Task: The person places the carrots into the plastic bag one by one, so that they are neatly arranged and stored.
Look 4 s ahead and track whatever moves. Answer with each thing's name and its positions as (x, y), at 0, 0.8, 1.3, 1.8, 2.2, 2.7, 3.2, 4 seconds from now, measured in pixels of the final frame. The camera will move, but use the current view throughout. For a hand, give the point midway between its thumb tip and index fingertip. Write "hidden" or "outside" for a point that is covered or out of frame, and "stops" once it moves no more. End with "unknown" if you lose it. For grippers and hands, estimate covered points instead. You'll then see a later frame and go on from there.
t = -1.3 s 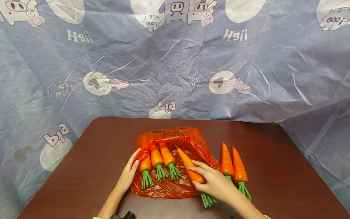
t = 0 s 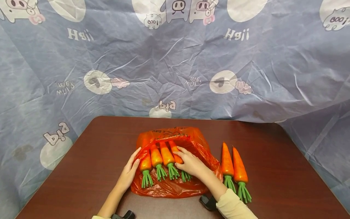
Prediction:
right hand: (178, 159) (177, 157) (178, 158) (186, 161) (202, 163) (226, 164) (239, 167) (239, 173)

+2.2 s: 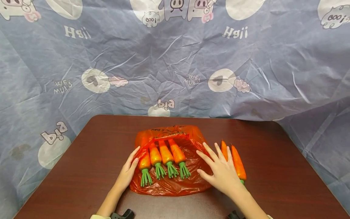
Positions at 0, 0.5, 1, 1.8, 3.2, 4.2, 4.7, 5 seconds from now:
orange toy carrot with green top: (240, 170) (240, 170) (240, 170) (238, 171) (219, 173) (190, 157) (187, 152) (187, 151)
right hand: (201, 161) (225, 162) (237, 165) (237, 171) (221, 178) (191, 162) (189, 156) (189, 156)

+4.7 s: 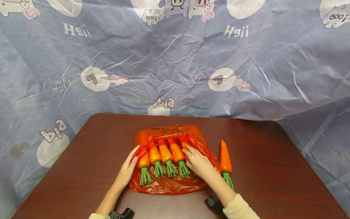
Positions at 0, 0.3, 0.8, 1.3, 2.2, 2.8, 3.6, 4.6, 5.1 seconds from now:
orange toy carrot with green top: (225, 164) (225, 164) (225, 164) (225, 164) (225, 164) (224, 165) (229, 167) (200, 171) (190, 166)
right hand: (189, 155) (188, 155) (186, 156) (188, 156) (224, 159) (225, 164) (228, 166) (201, 178) (192, 173)

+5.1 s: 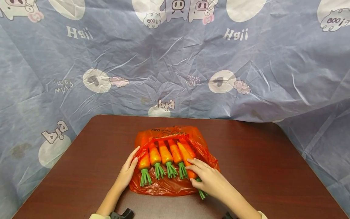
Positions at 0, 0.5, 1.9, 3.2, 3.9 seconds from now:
orange toy carrot with green top: (190, 167) (187, 159) (186, 151) (189, 156) (189, 156)
right hand: (192, 174) (188, 164) (186, 157) (238, 151) (244, 152)

